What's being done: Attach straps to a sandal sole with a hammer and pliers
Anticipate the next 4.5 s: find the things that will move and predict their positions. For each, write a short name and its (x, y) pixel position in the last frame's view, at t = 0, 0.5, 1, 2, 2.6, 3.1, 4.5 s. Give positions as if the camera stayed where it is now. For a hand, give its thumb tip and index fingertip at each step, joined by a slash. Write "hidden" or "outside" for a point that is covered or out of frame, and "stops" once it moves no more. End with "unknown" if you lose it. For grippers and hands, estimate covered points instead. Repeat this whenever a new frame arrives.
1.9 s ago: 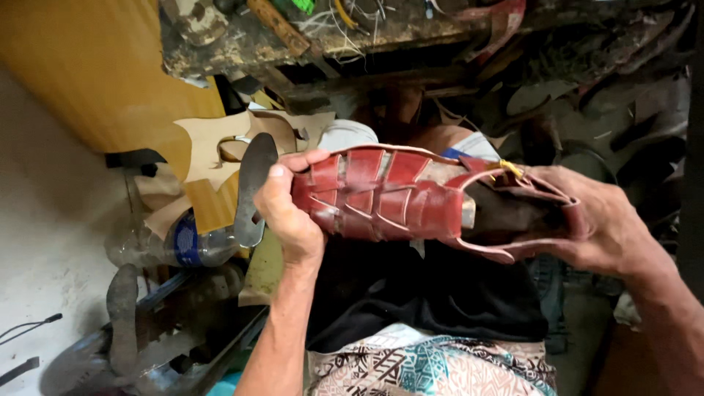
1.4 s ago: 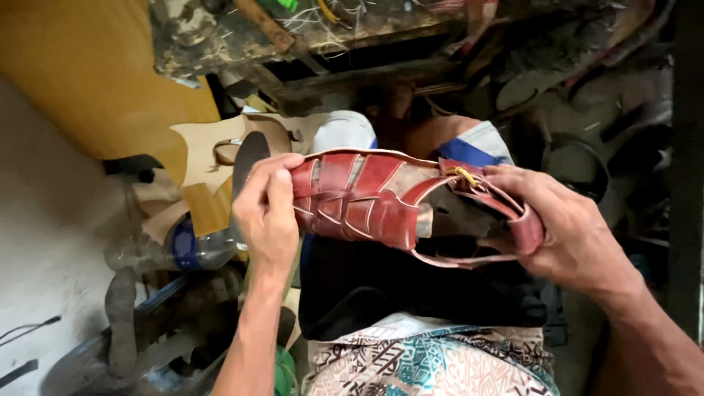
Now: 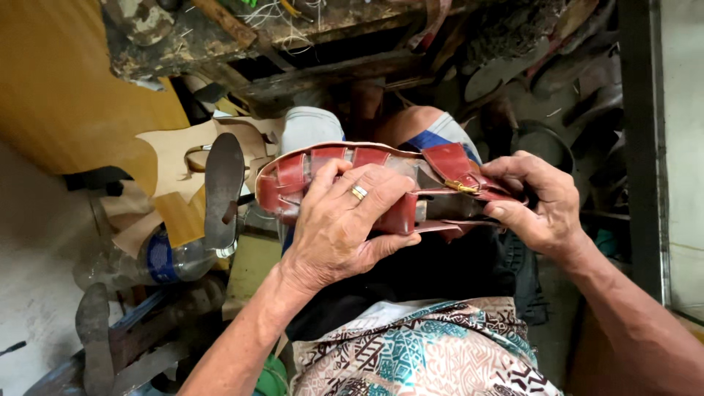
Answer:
red leather sandal on a shoe last: (394, 191) (397, 181) (392, 185) (444, 190) (468, 220) (468, 226) (411, 228)
left hand: (419, 242)/(409, 185) (416, 227)/(404, 173) (323, 232)/(286, 150) (346, 238)/(333, 182) (399, 295)/(378, 228) (480, 282)/(426, 218) (389, 208)/(416, 170)
right hand: (489, 205)/(488, 167) (499, 196)/(485, 165) (508, 187)/(485, 160) (574, 157)/(547, 149) (610, 152)/(569, 139) (479, 173)/(485, 157) (475, 271)/(490, 228)

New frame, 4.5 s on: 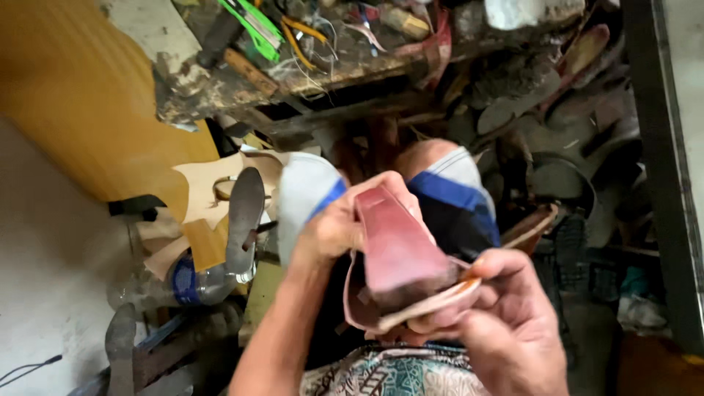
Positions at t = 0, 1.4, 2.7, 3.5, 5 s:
red leather sandal on a shoe last: (405, 264) (367, 221) (383, 230) (397, 221) (423, 222)
orange-handled pliers: (297, 35) (288, 31) (469, 121) (521, 208) (524, 248)
left hand: (381, 247)/(410, 210) (377, 217)/(360, 139) (401, 227)/(395, 170) (427, 236)/(388, 138) (454, 245)/(429, 167)
right hand: (466, 307)/(482, 266) (289, 68)/(305, 37) (461, 172)/(472, 162) (543, 248)/(519, 247) (546, 280)/(540, 316)

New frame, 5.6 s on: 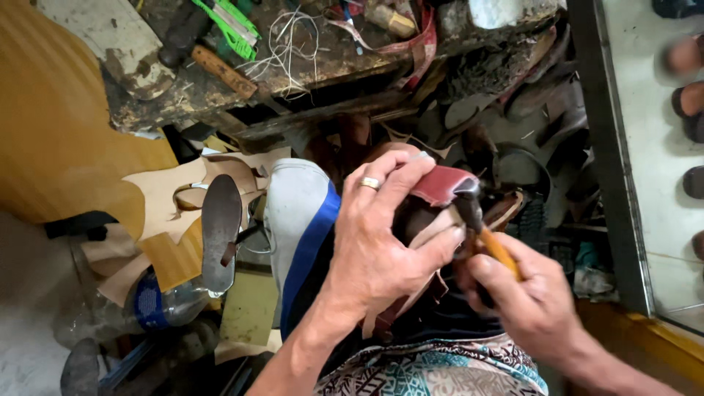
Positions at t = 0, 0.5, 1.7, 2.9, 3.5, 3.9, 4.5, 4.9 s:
red leather sandal on a shoe last: (429, 229) (402, 220) (418, 241) (421, 239) (429, 229) (432, 232) (429, 234) (426, 234)
orange-handled pliers: (482, 236) (441, 228) (511, 215) (499, 260) (487, 261) (495, 259) (481, 274) (465, 288)
left hand: (456, 234)/(430, 165) (419, 223)/(400, 155) (447, 224)/(439, 178) (398, 165)/(427, 168) (430, 228)/(428, 159) (437, 222)/(418, 150) (456, 253)/(404, 133) (443, 254)/(409, 148)
right hand: (475, 264)/(462, 270) (432, 247)/(430, 264) (522, 224)/(544, 261) (474, 280)/(470, 299) (460, 278)/(460, 290) (463, 284)/(469, 300) (451, 294)/(457, 312) (439, 296)/(439, 292)

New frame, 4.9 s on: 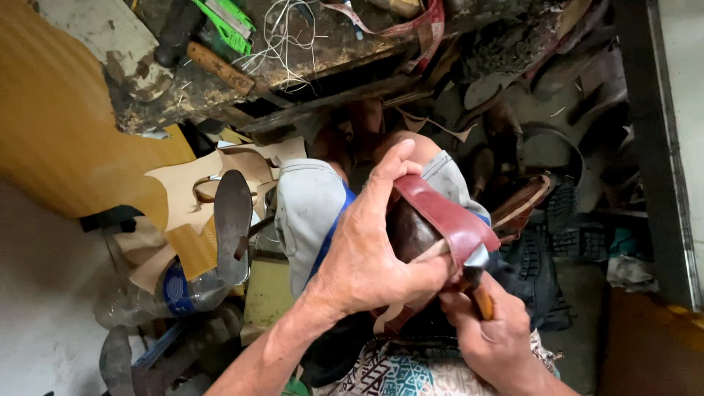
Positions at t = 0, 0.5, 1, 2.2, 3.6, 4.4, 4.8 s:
red leather sandal on a shoe last: (427, 240) (425, 238) (406, 232) (419, 247) (422, 246) (420, 240) (417, 236)
orange-handled pliers: (477, 288) (471, 268) (450, 241) (462, 249) (472, 88) (470, 81) (459, 75)
left hand: (445, 261)/(408, 146) (446, 248)/(391, 152) (414, 209)/(392, 149) (434, 210)/(438, 173) (422, 200)/(419, 160) (421, 196)/(400, 140) (419, 195)/(399, 137)
right hand: (449, 297)/(450, 292) (448, 281)/(449, 278) (432, 254)/(432, 253) (439, 268)/(451, 292) (443, 168)/(449, 140) (414, 144)/(441, 118) (428, 157)/(445, 125)

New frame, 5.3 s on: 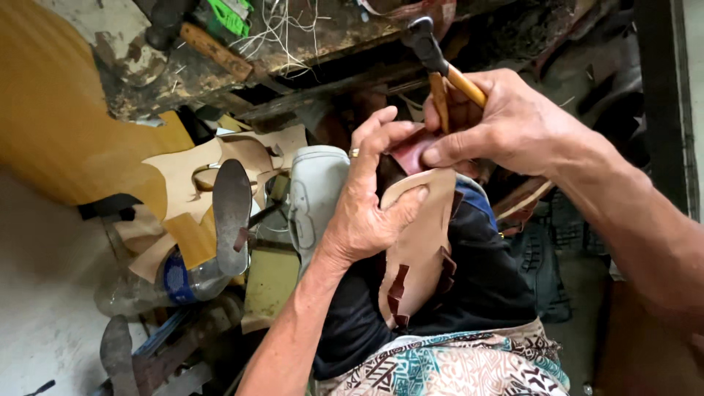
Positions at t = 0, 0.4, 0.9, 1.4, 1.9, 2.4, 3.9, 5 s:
red leather sandal on a shoe last: (418, 234) (417, 239) (416, 240) (416, 241) (417, 245) (418, 248) (411, 247) (427, 255)
orange-handled pliers: (444, 75) (427, 88) (425, 89) (541, 139) (478, 226) (477, 226) (469, 208) (451, 250)
left hand: (424, 191)/(410, 129) (424, 192)/(411, 136) (424, 195)/(408, 151) (425, 200)/(417, 158) (425, 200)/(424, 151) (419, 209)/(433, 160) (410, 205)/(425, 153) (473, 196)/(461, 175)
right hand: (427, 157)/(435, 126) (419, 165)/(431, 140) (419, 169)/(419, 145) (503, 170)/(496, 163) (478, 258)/(464, 264) (485, 257)/(493, 273) (497, 241)/(484, 212) (436, 312)/(432, 279)

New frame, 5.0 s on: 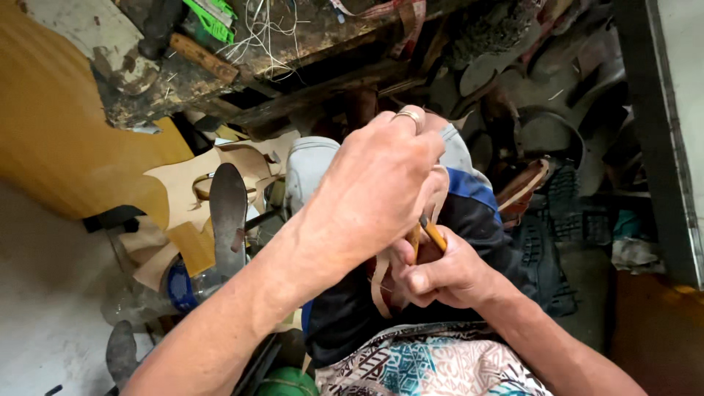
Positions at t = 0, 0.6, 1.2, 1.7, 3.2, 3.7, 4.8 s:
red leather sandal on a shoe last: (401, 233) (398, 236) (400, 237) (405, 224) (400, 218) (402, 213) (388, 219)
orange-handled pliers: (426, 229) (418, 234) (411, 232) (419, 209) (461, 184) (440, 203) (415, 184)
left hand: (440, 175)/(428, 155) (424, 161)/(421, 142) (427, 157)/(424, 149) (431, 146)/(415, 152) (430, 122)/(422, 132) (435, 142)/(412, 148) (403, 134)/(392, 143)
right hand: (411, 286)/(410, 259) (412, 259)/(422, 242) (413, 257)/(419, 240) (417, 231)/(432, 239) (467, 223)/(463, 232) (435, 236)/(440, 224) (426, 167)/(436, 163)

